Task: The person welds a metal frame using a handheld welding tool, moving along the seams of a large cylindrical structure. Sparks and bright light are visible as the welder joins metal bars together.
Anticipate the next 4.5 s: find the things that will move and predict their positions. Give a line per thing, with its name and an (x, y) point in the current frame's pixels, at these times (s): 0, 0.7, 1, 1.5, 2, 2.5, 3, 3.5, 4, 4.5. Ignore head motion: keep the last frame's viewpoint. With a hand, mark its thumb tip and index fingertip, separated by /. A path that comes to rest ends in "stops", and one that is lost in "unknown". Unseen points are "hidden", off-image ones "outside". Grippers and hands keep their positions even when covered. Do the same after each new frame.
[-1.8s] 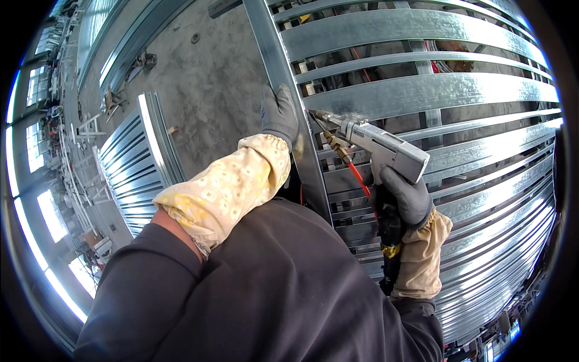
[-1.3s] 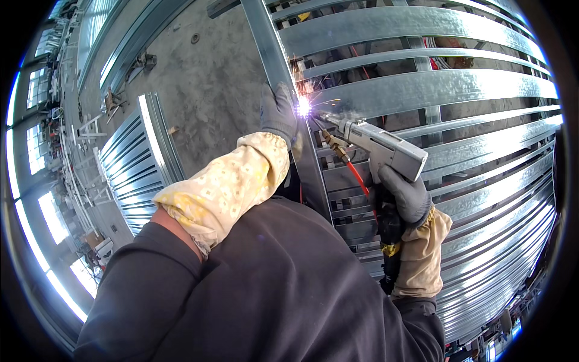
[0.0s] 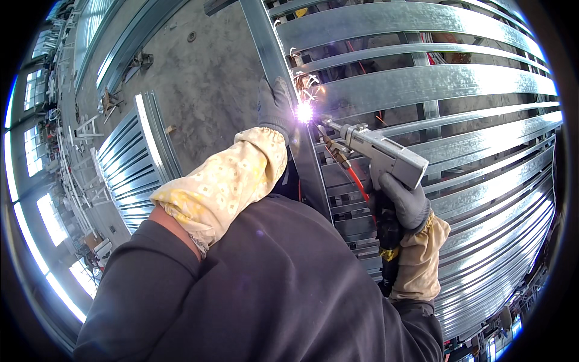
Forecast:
silver handheld laser welding gun: (381, 157) (382, 161) (383, 163) (383, 165) (383, 168) (384, 169) (384, 171) (384, 172) (407, 176) (482, 312)
right hand: (381, 176)/(372, 167) (382, 182)/(374, 173) (382, 183)/(375, 176) (382, 186)/(374, 177) (382, 189)/(374, 178) (383, 190)/(374, 181) (382, 192)/(375, 187) (382, 193)/(374, 189) (406, 201)/(400, 182) (465, 330)/(467, 305)

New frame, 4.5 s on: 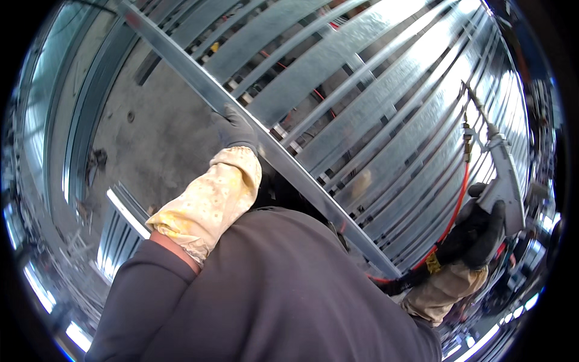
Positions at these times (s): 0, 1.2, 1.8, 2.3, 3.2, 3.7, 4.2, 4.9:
silver handheld laser welding gun: (500, 176) hidden (495, 196) (378, 157) (349, 133) (349, 134) (350, 136) (353, 139)
left hand: (222, 104)/(212, 112) (233, 103)/(217, 110) (287, 120)/(257, 84) (300, 115)/(296, 60) unknown
right hand: (498, 199)/(483, 182) (448, 352)/(455, 341) (490, 219)/(485, 198) (389, 171)/(374, 163) (362, 143)/(348, 143) (361, 145)/(347, 141) (362, 146)/(349, 143) (365, 150)/(352, 146)

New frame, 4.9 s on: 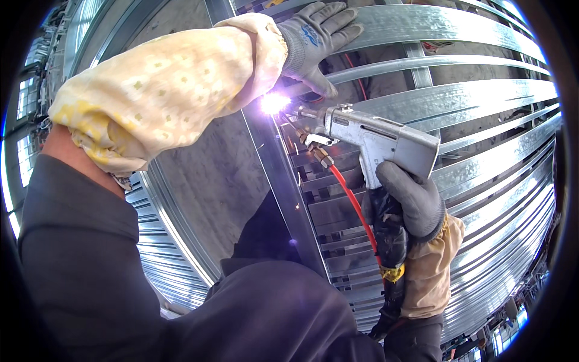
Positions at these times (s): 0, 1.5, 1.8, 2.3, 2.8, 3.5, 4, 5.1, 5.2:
silver handheld laser welding gun: (373, 142) (378, 213) (370, 201) (360, 193) (356, 191) (354, 183) (353, 182) (359, 191) (359, 190)
right hand: (382, 167)/(367, 152) (381, 236)/(367, 221) (372, 221)/(357, 208) (364, 207)/(353, 176) (362, 204)/(349, 176) (355, 200)/(347, 187) (353, 200)/(346, 188) (360, 212)/(351, 193) (359, 211)/(350, 192)

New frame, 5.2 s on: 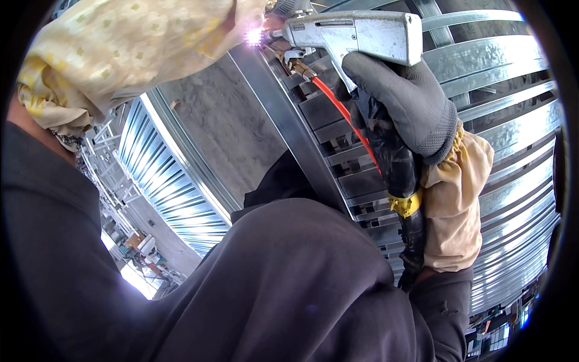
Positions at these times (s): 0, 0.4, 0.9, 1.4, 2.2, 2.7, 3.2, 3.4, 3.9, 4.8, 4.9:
silver handheld laser welding gun: (342, 43) (346, 45) (348, 52) (353, 58) (359, 66) (363, 74) (367, 83) (368, 83) (381, 75) (339, 19) (340, 16)
left hand: (313, 20)/outside (315, 24)/outside (318, 29)/outside (320, 31)/outside (325, 31)/outside unknown
right hand: (348, 64)/(336, 56) (352, 67)/(339, 54) (355, 80)/(343, 75) (360, 78)/(350, 70) (366, 96)/(357, 68) (370, 105)/(361, 76) (373, 114)/(367, 87) (376, 115)/(364, 88) (388, 107)/(378, 82) (348, 39)/(341, 36) (349, 35)/(343, 34)

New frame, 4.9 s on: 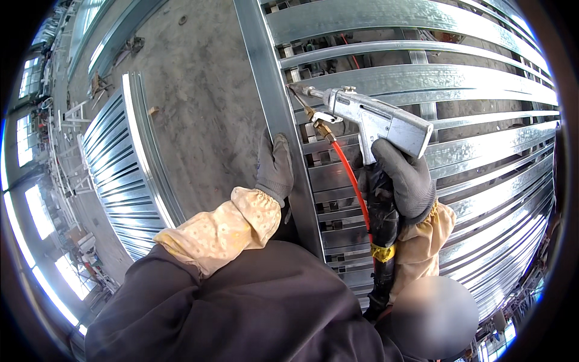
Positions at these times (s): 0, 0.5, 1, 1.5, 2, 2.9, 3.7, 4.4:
silver handheld laser welding gun: (373, 123) (371, 124) (373, 128) (373, 129) (389, 141) (403, 227) (385, 193) (384, 191)
left hand: (281, 138)/(279, 127) (280, 141)/(278, 126) (283, 140)/(281, 125) (285, 140)/(280, 126) (285, 141)/(284, 134) (354, 135)/(385, 73) (357, 143)/(388, 69) (355, 141)/(387, 69)
right hand: (376, 144)/(368, 134) (375, 145)/(366, 138) (375, 150)/(366, 139) (376, 149)/(368, 138) (396, 161)/(382, 160) (404, 248)/(395, 225) (387, 213)/(373, 203) (385, 211)/(374, 197)

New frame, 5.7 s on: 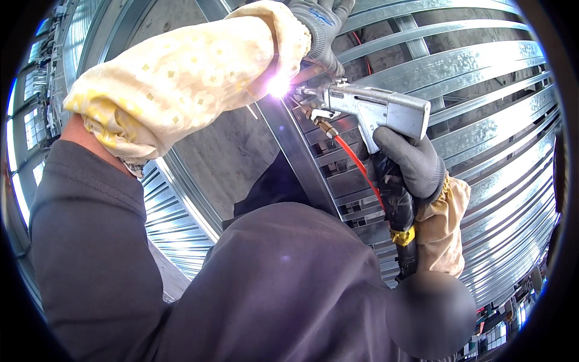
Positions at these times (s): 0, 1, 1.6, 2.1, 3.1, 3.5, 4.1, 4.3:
silver handheld laser welding gun: (373, 111) (376, 120) (401, 149) (369, 108) (367, 110) (368, 111) stops
left hand: (339, 71)/outside (337, 70)/outside (331, 62)/outside (304, 158)/(299, 121) (319, 165)/(305, 115) (320, 165)/(305, 114) stops
right hand: (378, 131)/(364, 128) (382, 142)/(367, 138) (405, 178)/(394, 147) (373, 132)/(361, 117) (370, 131)/(361, 125) (372, 132)/(362, 125) (374, 135)/(366, 127) (375, 136)/(367, 133)

